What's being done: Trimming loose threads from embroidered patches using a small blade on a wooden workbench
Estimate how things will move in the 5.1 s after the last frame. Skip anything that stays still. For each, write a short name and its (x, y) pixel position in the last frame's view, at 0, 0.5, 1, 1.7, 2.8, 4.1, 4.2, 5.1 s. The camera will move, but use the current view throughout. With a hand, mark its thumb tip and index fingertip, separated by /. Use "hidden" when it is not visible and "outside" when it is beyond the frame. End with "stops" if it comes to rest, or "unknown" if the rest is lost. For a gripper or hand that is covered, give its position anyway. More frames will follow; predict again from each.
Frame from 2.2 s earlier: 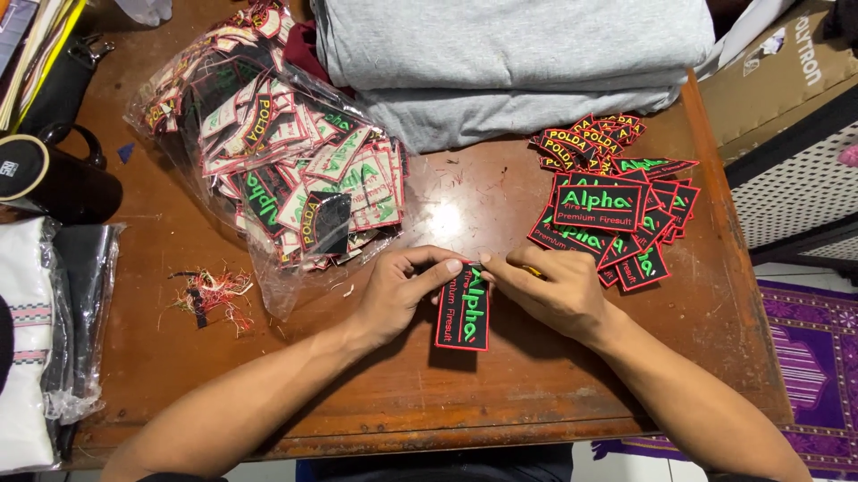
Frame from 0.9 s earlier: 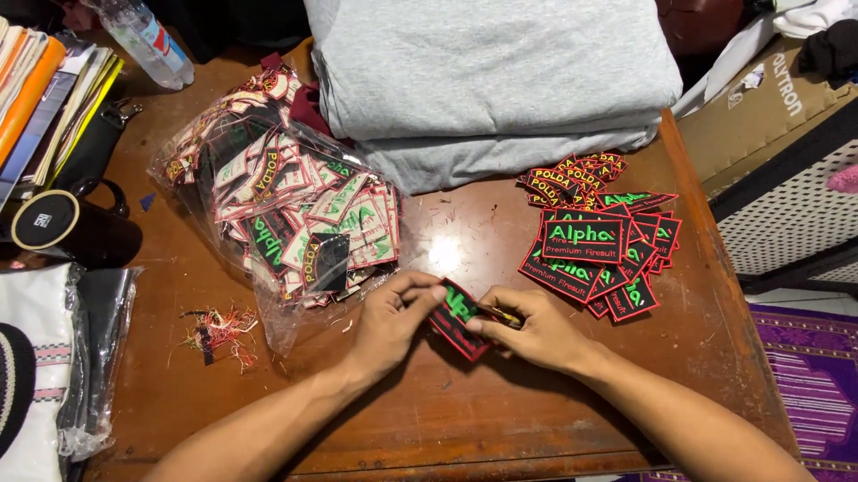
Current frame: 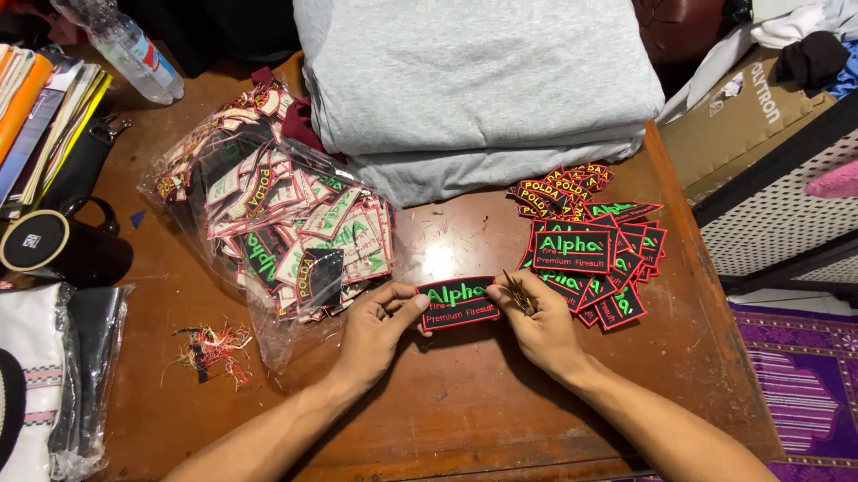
embroidered Alpha patch: (457, 303) (459, 300) (462, 297) (451, 311) (461, 320) (449, 357) (449, 363) (455, 324)
small yellow thread snips: (519, 293) (516, 291) (520, 289) (499, 309) (509, 299) (491, 325) (488, 328) (506, 302)
left hand: (425, 302)/(430, 299) (421, 301)/(422, 298) (409, 288)/(427, 289) (439, 310)/(444, 300) (433, 306)/(429, 315) (453, 342)/(444, 348) (459, 345)/(447, 348) (449, 317)/(450, 312)
right hand: (491, 289)/(490, 294) (490, 292)/(491, 294) (497, 283)/(495, 285) (472, 313)/(477, 319) (478, 307)/(481, 306) (466, 327)/(487, 341) (463, 332)/(486, 340) (475, 309)/(501, 318)

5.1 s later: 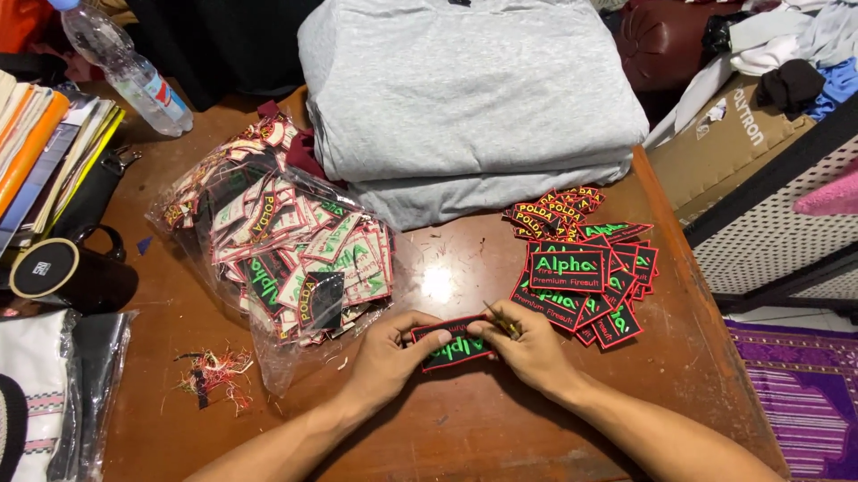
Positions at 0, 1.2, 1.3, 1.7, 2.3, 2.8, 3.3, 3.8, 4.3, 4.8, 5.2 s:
embroidered Alpha patch: (453, 343) (455, 352) (462, 342) (467, 332) (465, 330) (460, 355) (457, 347) (452, 332) (453, 362) (450, 363) (438, 370)
small yellow thread snips: (503, 320) (500, 326) (508, 320) (516, 308) (517, 311) (506, 332) (501, 334) (505, 317) stops
left hand: (447, 336)/(447, 331) (449, 341)/(455, 339) (452, 344)/(454, 335) (441, 332)/(442, 327) (441, 332)/(445, 347) (449, 343)/(451, 333) (452, 351)/(454, 333) (437, 327)/(445, 329) (455, 351)/(457, 347) (452, 349)/(452, 335) (451, 344)/(451, 343)
right hand: (472, 328)/(498, 337) (468, 336)/(475, 335) (477, 323)/(481, 325) (480, 318)/(488, 312) (492, 310)/(492, 323) (474, 332)/(499, 347) (471, 332)/(491, 351) (476, 320)/(493, 335) (471, 332)/(471, 332) (472, 328)/(474, 330) (472, 331)/(471, 337)

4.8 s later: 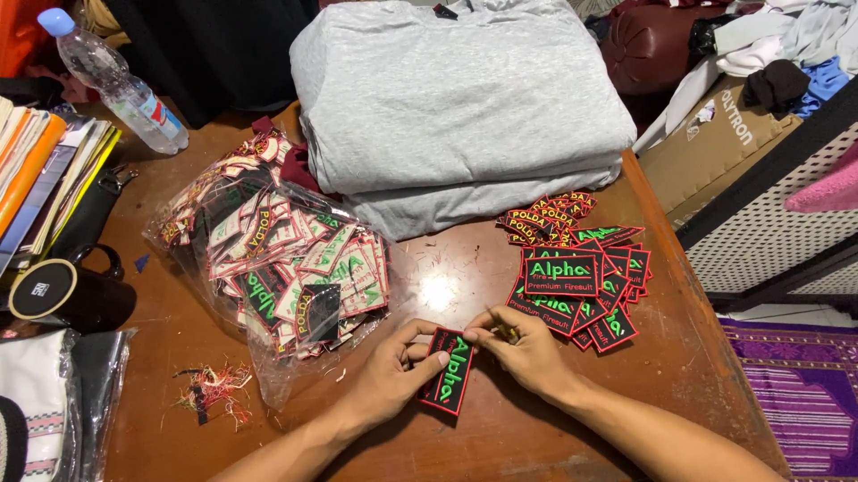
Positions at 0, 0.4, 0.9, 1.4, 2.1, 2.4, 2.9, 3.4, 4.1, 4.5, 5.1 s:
embroidered Alpha patch: (446, 371) (434, 377) (431, 384) (433, 382) (439, 375) (446, 328) (450, 338) (455, 336) (443, 327) (438, 375) (435, 366)
small yellow thread snips: (503, 328) (498, 328) (499, 338) (497, 344) (493, 345) (517, 305) (513, 311) (520, 301) (507, 311) (510, 341) (511, 319)
left hand: (447, 357)/(447, 343) (447, 351)/(446, 350) (452, 358)/(455, 348) (452, 360)/(445, 342) (456, 366)/(448, 344) (436, 339)/(434, 329) (441, 343)/(438, 330) (439, 338)/(441, 329) (435, 332)/(436, 327) (419, 322)/(451, 353) (444, 353)/(431, 318)
right hand: (467, 335)/(470, 336) (467, 338)/(467, 344) (477, 341)/(460, 331) (464, 350)/(454, 334) (461, 351)/(460, 350) (482, 308)/(482, 311) (477, 318)/(480, 319) (497, 299)/(495, 315) (473, 325)/(473, 314) (467, 354)/(469, 350) (474, 327)/(472, 322)

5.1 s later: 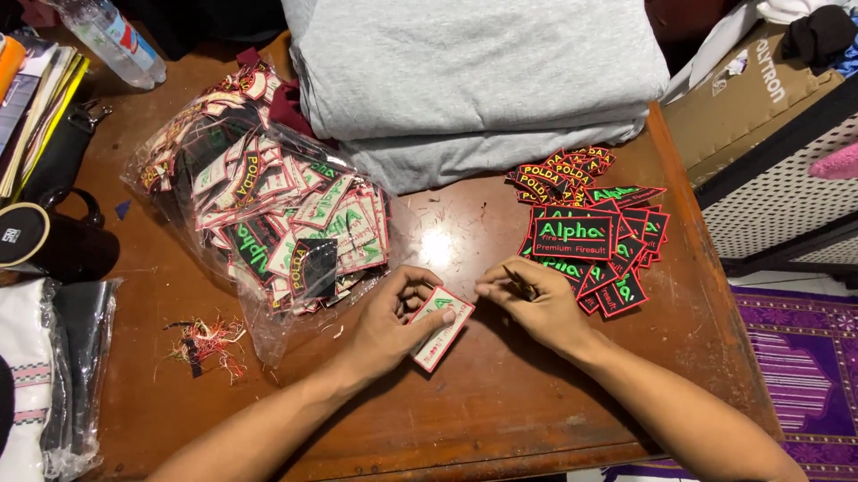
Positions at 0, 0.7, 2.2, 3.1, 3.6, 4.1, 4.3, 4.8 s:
embroidered Alpha patch: (437, 329) (424, 310) (436, 329) (435, 327) (442, 340) (434, 319) (435, 320) (450, 323)
small yellow thread snips: (520, 284) (488, 278) (481, 291) (495, 279) (492, 302) (496, 278) (476, 283) (479, 287)
left hand: (447, 317)/(434, 280) (422, 284)/(437, 288) (447, 311)/(456, 308) (446, 306)/(454, 305) (452, 321)/(459, 323) (442, 298)/(454, 318) (441, 290)/(453, 315) (449, 311)/(461, 294)
right hand: (480, 291)/(478, 285) (477, 295)/(467, 272) (478, 295)/(465, 287) (483, 290)/(474, 276) (466, 316)/(466, 306) (484, 285)/(470, 255) (469, 303)/(454, 278) (473, 310)/(455, 283)

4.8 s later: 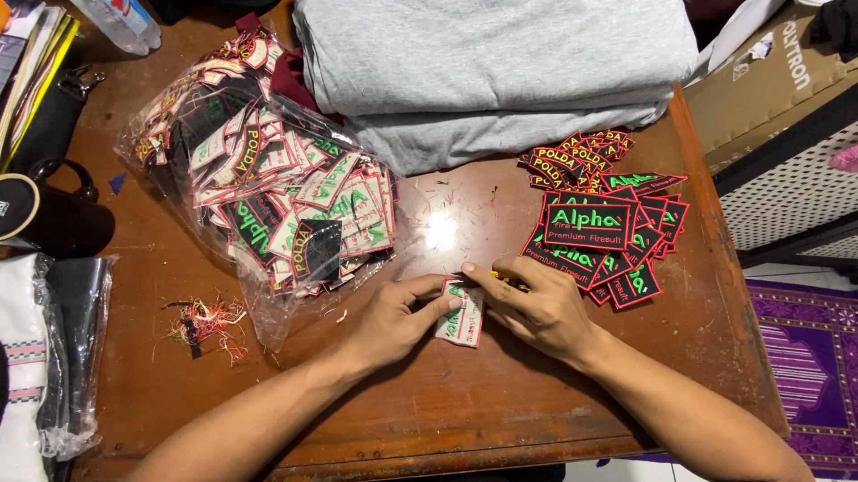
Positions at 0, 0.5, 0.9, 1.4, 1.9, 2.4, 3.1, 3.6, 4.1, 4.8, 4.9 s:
embroidered Alpha patch: (460, 313) (461, 315) (459, 314) (459, 317) (455, 314) (455, 315) (456, 317) (455, 303) (480, 325) (466, 278) (466, 283)
small yellow thread snips: (491, 276) (497, 282) (498, 283) (497, 279) (496, 281) (497, 282) (497, 284) (503, 260) (502, 283) (524, 269) (522, 271)
left hand: (459, 301)/(472, 283) (460, 301)/(473, 286) (457, 304)/(470, 288) (454, 305)/(459, 293) (449, 290)/(461, 283) (447, 289)/(462, 282) (449, 293)/(464, 285) (436, 279)/(450, 268) (459, 309)/(459, 306) (444, 283)/(441, 282) (446, 285)/(446, 272)
right hand: (483, 299)/(466, 271) (487, 288)/(461, 278) (488, 292)/(461, 283) (485, 288)/(461, 277) (481, 288)/(462, 273) (482, 291)/(462, 275) (482, 291)/(462, 278) (493, 268)/(481, 244) (485, 294)/(485, 295) (493, 268)/(490, 270) (494, 270)/(488, 276)

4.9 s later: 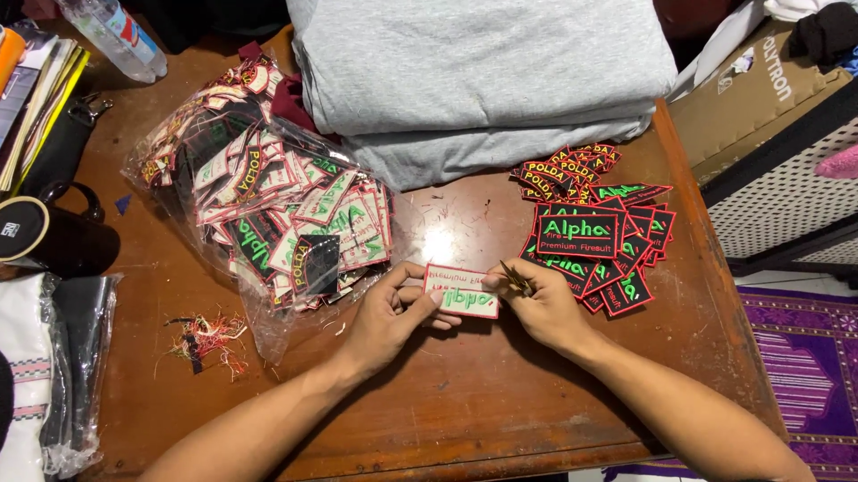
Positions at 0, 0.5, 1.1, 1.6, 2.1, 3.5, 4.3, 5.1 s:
embroidered Alpha patch: (461, 292) (455, 288) (451, 303) (445, 291) (438, 310) (421, 295) stops
small yellow thread snips: (516, 280) (526, 272) (518, 292) (524, 273) (508, 299) (493, 278) stops
left hand: (442, 293)/(442, 282) (429, 287)/(440, 274) (455, 312)/(454, 290) (448, 301)/(445, 285) (454, 308)/(451, 296) (436, 290)/(435, 290) stops
right hand: (489, 279)/(484, 285) (481, 279)/(473, 267) (478, 288)/(473, 294) (491, 276)/(487, 276) (480, 296)/(473, 292) (490, 283)/(480, 264) (490, 285)/(479, 273) (491, 285)/(479, 277)

